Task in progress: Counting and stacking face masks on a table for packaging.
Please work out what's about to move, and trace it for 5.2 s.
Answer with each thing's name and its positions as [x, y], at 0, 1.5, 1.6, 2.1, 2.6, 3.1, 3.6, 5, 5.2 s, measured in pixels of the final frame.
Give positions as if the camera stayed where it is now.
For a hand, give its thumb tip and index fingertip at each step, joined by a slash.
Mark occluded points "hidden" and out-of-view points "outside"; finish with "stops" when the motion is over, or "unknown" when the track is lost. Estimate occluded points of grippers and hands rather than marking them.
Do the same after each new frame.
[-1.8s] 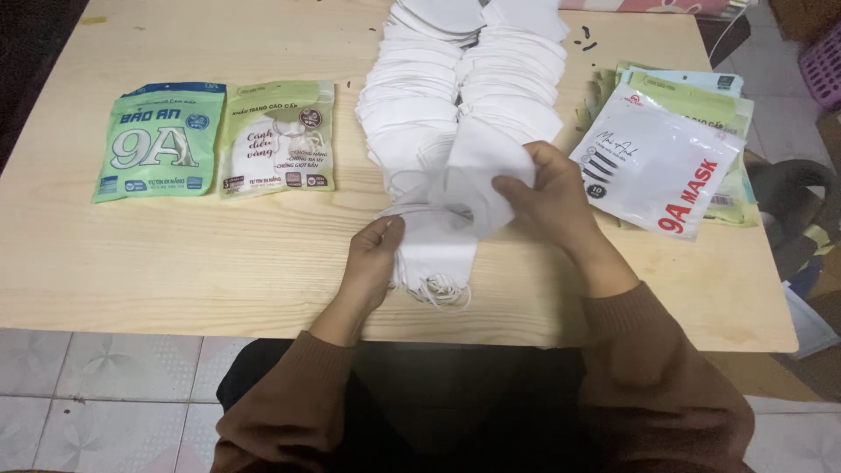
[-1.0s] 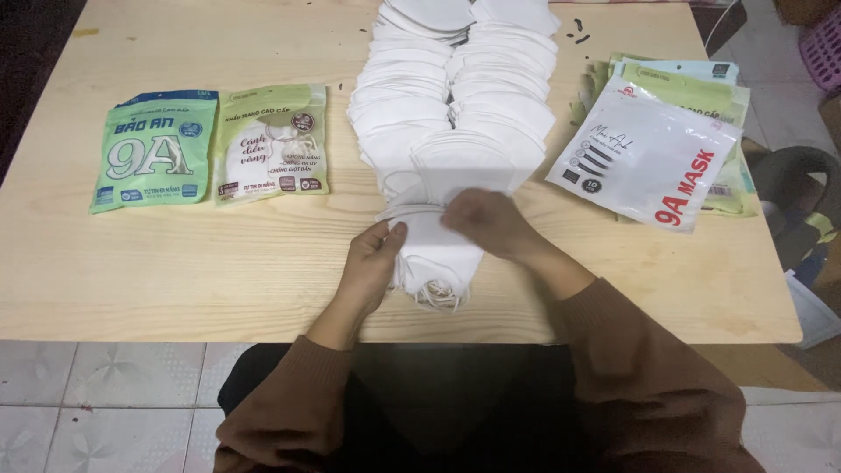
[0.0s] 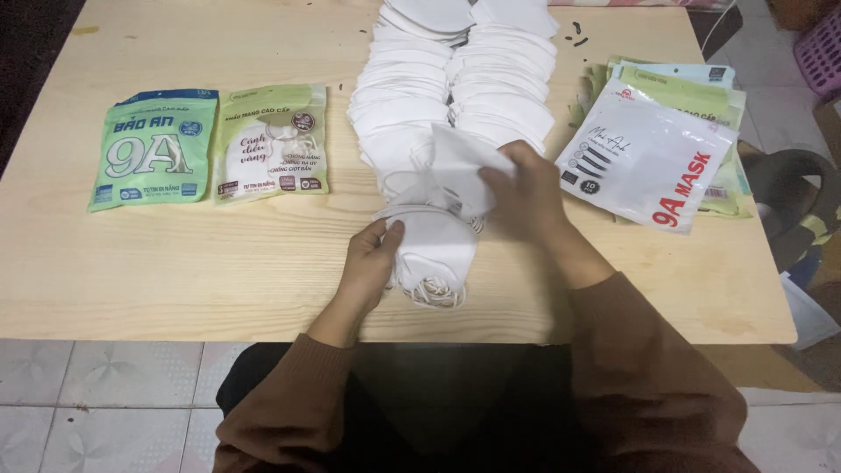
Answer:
white face mask: hidden [450, 181] [449, 183] [474, 167] [483, 155] [439, 230] [435, 230] hidden hidden
white face mask: hidden hidden hidden hidden hidden hidden hidden [471, 159] [454, 200]
right hand: [486, 168]/[492, 161] [482, 180]/[485, 164] [483, 174]/[486, 165] [511, 152]/[517, 141] [530, 140]/[536, 130] [466, 208]/[465, 198] [469, 196]/[468, 187] [503, 145]/[502, 144] [477, 183]/[481, 171]

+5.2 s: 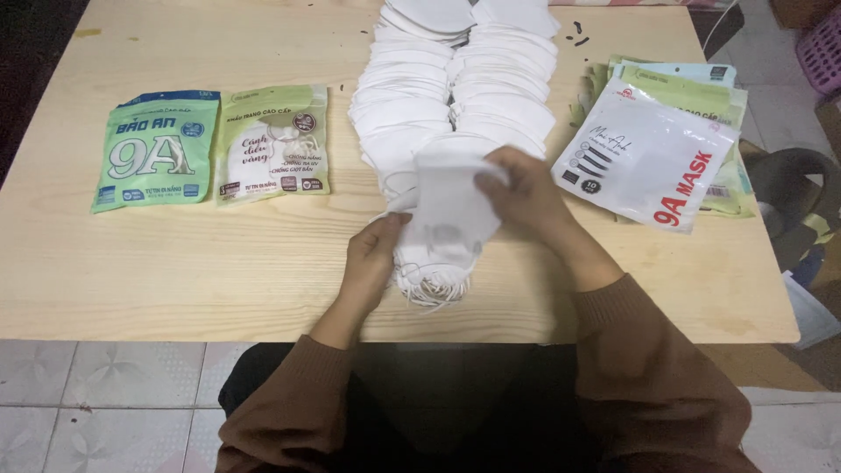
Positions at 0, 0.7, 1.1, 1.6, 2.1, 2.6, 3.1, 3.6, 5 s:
white face mask: [453, 201] [434, 242] hidden hidden hidden hidden hidden hidden hidden
white face mask: hidden [458, 168] [456, 180] [450, 211] [435, 233] [436, 239] hidden hidden hidden
white face mask: hidden hidden hidden hidden hidden [460, 169] [463, 172] [482, 148] hidden
left hand: [397, 216]/[412, 214] [394, 223]/[405, 222] [394, 225]/[395, 218] [380, 221]/[393, 220] [393, 211]/[410, 224] [389, 221]/[405, 221] [388, 225]/[400, 224] [388, 225]/[401, 223] [406, 232]/[381, 191]
right hand: [477, 184]/[480, 172] [470, 185]/[483, 140] [482, 168]/[488, 160] [470, 185]/[474, 174] [449, 218]/[451, 209] [475, 185]/[487, 140] [491, 162]/[494, 153] [521, 138]/[525, 129] [491, 146]/[497, 146]

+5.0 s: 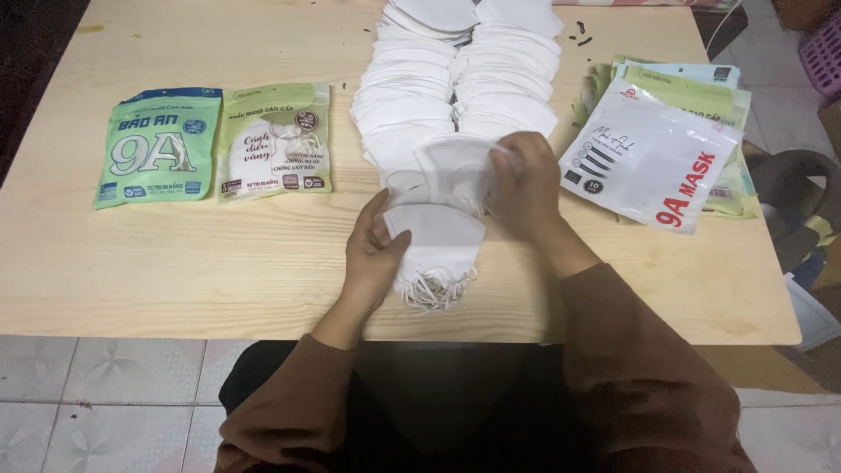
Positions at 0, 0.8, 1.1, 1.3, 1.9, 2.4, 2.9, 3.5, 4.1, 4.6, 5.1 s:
white face mask: [463, 171] [439, 244] hidden hidden hidden hidden hidden hidden hidden hidden hidden
white face mask: hidden hidden [457, 170] [453, 177] [489, 150] [456, 213] [439, 227] [462, 200] [435, 233] [443, 241] hidden
left hand: [408, 230]/[383, 188] [403, 220]/[412, 218] [405, 224]/[406, 226] [403, 226]/[405, 220] [387, 216]/[395, 207] [390, 219]/[401, 208] [385, 215]/[402, 207] [384, 217]/[400, 214] [398, 217]/[405, 210] [405, 221]/[414, 211] [404, 238]/[394, 205]
right hand: [494, 145]/[500, 145] [468, 182]/[469, 166] [475, 187]/[487, 137] [479, 173]/[484, 160] [527, 134]/[542, 120] [494, 188]/[494, 173] [462, 207]/[455, 196] [503, 170]/[495, 166] [461, 206]/[459, 204] [516, 176]/[532, 138] [545, 136]/[551, 131]

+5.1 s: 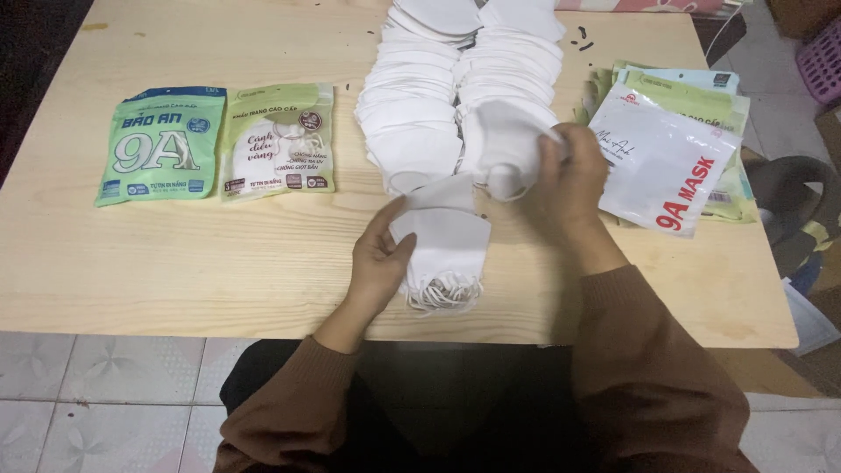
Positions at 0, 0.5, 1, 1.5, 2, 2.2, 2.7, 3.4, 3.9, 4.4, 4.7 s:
stack of white face masks: [442, 250] [441, 248] [444, 248] [447, 254] [448, 255] [446, 253] [443, 261] [443, 266] [437, 266] [484, 162] [483, 166]
white face mask: [507, 147] [441, 238] [450, 253] hidden hidden hidden hidden hidden hidden hidden hidden
white face mask: hidden hidden [503, 146] [500, 150] [501, 158] [501, 152] [451, 224] [423, 222] [360, 193] [427, 242] [432, 247]
left hand: [406, 239]/[396, 206] [410, 220]/[420, 217] [424, 237]/[422, 237] [422, 238]/[424, 238] [413, 230]/[418, 225] [409, 230]/[414, 231] [400, 218]/[408, 206] [375, 212]/[385, 192] [301, 197]/[308, 190] [387, 212]/[398, 208] [397, 221]/[409, 212]
right hand: [546, 139]/[552, 134] [459, 216]/[461, 211] [460, 200]/[461, 166] [531, 153]/[547, 117] [537, 151]/[537, 132] [543, 143]/[559, 107] [492, 204]/[482, 187] [466, 209]/[475, 185] [433, 267]/[441, 231] [498, 173]/[511, 125] [501, 173]/[502, 137]

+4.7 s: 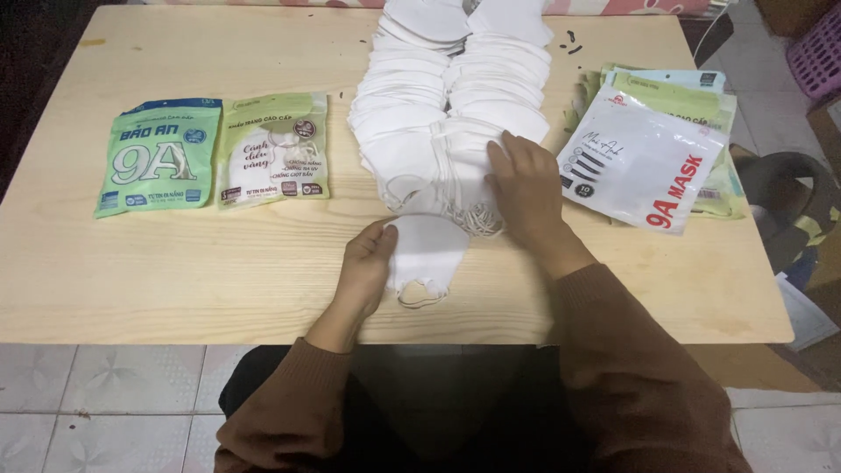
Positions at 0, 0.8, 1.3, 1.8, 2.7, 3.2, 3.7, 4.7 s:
white face mask: hidden hidden hidden hidden [446, 238] [436, 254] [436, 250] hidden
white face mask: hidden hidden hidden hidden hidden hidden [480, 178] [442, 253]
left hand: [390, 227]/[402, 219] [398, 226]/[412, 221] [411, 234]/[415, 216] [406, 231]/[412, 215] [392, 225]/[400, 211] [405, 229]/[411, 214] [402, 227]/[408, 214] [396, 226]/[406, 215]
right hand: [492, 178]/[491, 143] [441, 238]/[444, 224] [433, 237]/[435, 229] [491, 186]/[500, 146] [450, 229]/[454, 216] [430, 242]/[437, 229] [497, 184]/[505, 156] [442, 228]/[442, 222]

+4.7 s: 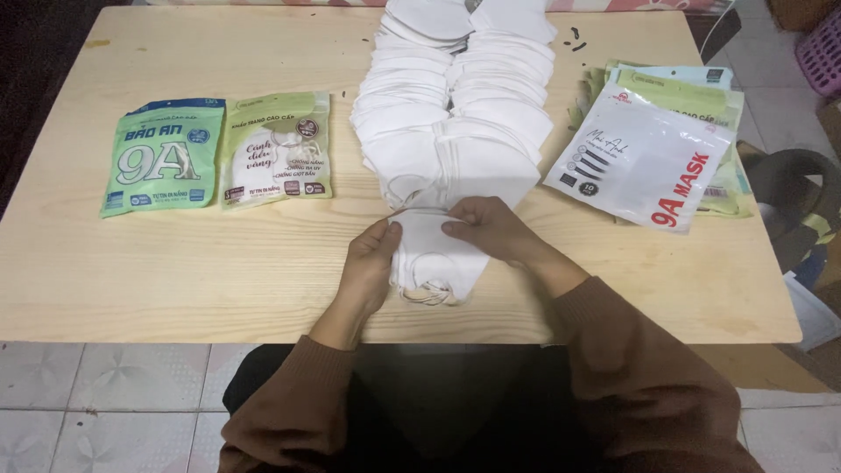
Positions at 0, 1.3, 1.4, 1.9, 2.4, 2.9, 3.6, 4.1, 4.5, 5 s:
white face mask: hidden hidden [477, 175] [473, 181] [446, 253] [440, 252] hidden hidden hidden hidden
white face mask: hidden hidden hidden hidden hidden hidden [477, 184] [451, 249] [441, 254] [442, 252]
right hand: [444, 227]/[444, 221] [498, 178]/[503, 148] [499, 178]/[502, 149] [501, 159]/[507, 152] [438, 236]/[441, 227] [445, 215]/[445, 204] [494, 171]/[496, 162] [457, 221]/[454, 210] [443, 226]/[443, 217] [486, 180]/[491, 145]

